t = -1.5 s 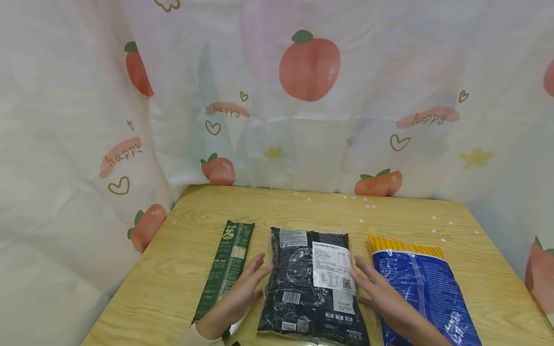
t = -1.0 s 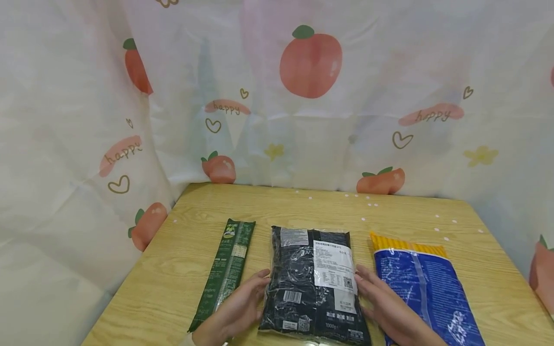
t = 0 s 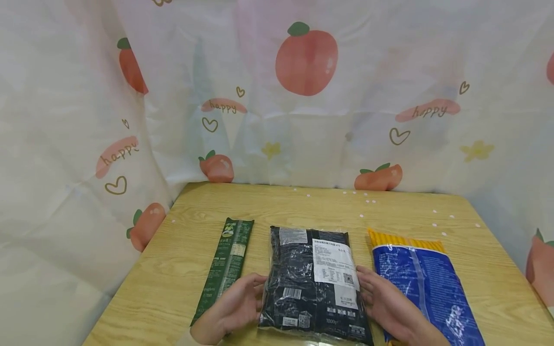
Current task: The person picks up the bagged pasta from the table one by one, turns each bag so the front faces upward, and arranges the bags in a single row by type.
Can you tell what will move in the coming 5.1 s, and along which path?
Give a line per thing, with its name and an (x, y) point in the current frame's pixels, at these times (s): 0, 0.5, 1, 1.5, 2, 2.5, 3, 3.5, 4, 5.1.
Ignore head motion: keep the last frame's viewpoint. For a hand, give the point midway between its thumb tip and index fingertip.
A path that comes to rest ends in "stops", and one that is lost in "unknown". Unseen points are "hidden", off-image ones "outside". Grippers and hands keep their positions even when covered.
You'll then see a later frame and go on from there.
black bag of penne pasta: (313, 283) (313, 283) (313, 287) (314, 285) (313, 283) (312, 285) (311, 288) (310, 288) (310, 289) (332, 286)
left hand: (281, 276) (284, 280) (290, 285) (296, 287) (292, 283) (291, 285) (277, 286) (264, 265) (284, 272) (307, 273)
right hand: (366, 267) (367, 268) (368, 268) (367, 270) (366, 276) (364, 281) (359, 276) (361, 275) (362, 277) (379, 270)

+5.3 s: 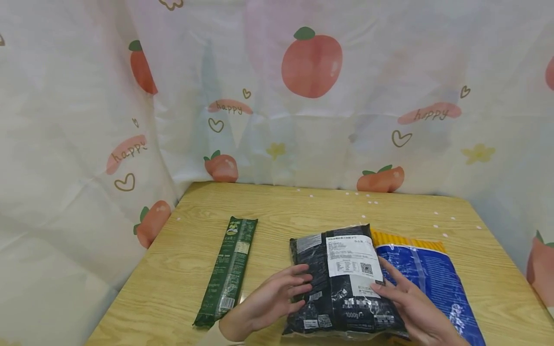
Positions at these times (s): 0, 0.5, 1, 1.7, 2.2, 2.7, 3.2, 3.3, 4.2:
black bag of penne pasta: (341, 281) (350, 278) (352, 271) (353, 266) (328, 261) (315, 264) (303, 272) (301, 274) (296, 282)
left hand: (315, 270) (324, 269) (329, 266) (335, 260) (322, 259) (318, 265) (306, 269) (305, 270) (292, 287)
right hand: (385, 268) (392, 262) (390, 259) (384, 255) (344, 252) (320, 258) (303, 275) (301, 279) (340, 271)

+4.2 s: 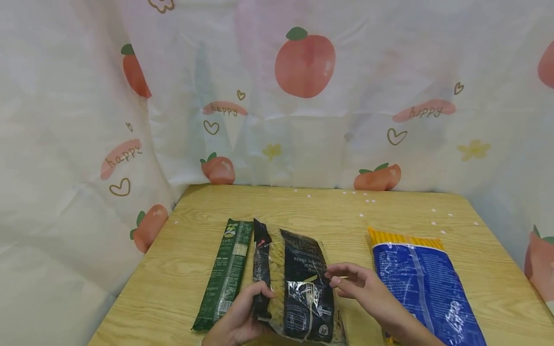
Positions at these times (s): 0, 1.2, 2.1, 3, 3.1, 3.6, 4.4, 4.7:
black bag of penne pasta: (294, 284) (293, 283) (290, 283) (306, 281) (307, 279) (311, 273) stops
left hand: (290, 289) (282, 283) (278, 284) (280, 289) (280, 287) (286, 278) stops
right hand: (338, 272) (332, 270) (332, 266) (348, 269) (350, 268) (356, 264) (357, 270) (358, 270)

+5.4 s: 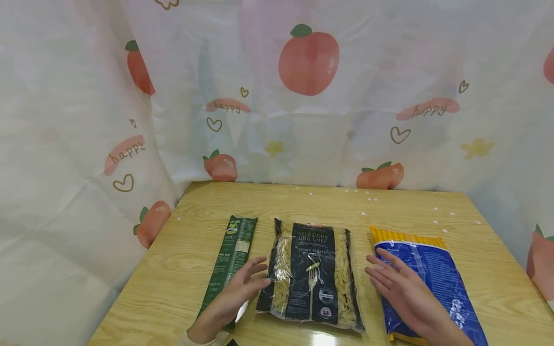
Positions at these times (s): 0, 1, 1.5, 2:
left hand: (278, 265) (330, 259) (354, 266) (378, 281)
right hand: (387, 253) (442, 256) (460, 257) (479, 266)

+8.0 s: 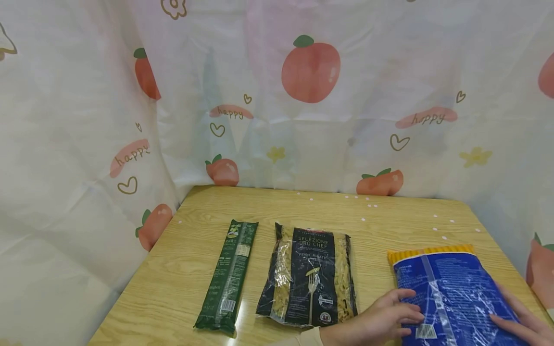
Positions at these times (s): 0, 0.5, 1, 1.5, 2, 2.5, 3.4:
blue and yellow bag of orecchiette pasta: (452, 301) (455, 297) (445, 292) (430, 290) (416, 288) (400, 285) (383, 285)
left hand: (426, 302) (431, 305) (428, 301) (421, 300) (413, 298) (413, 294) (413, 311)

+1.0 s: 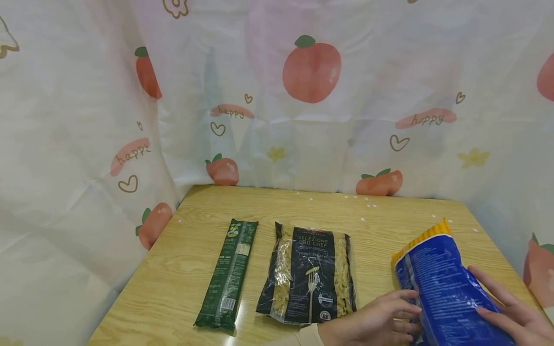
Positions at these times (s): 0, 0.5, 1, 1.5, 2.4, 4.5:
blue and yellow bag of orecchiette pasta: (443, 291) (429, 289) (415, 287) (399, 284) (382, 284) (400, 290)
left hand: (427, 300) (419, 299) (412, 297) (412, 292) (412, 309) (402, 311)
right hand: (479, 285) (455, 282) (436, 282) (414, 284) (395, 297) unknown

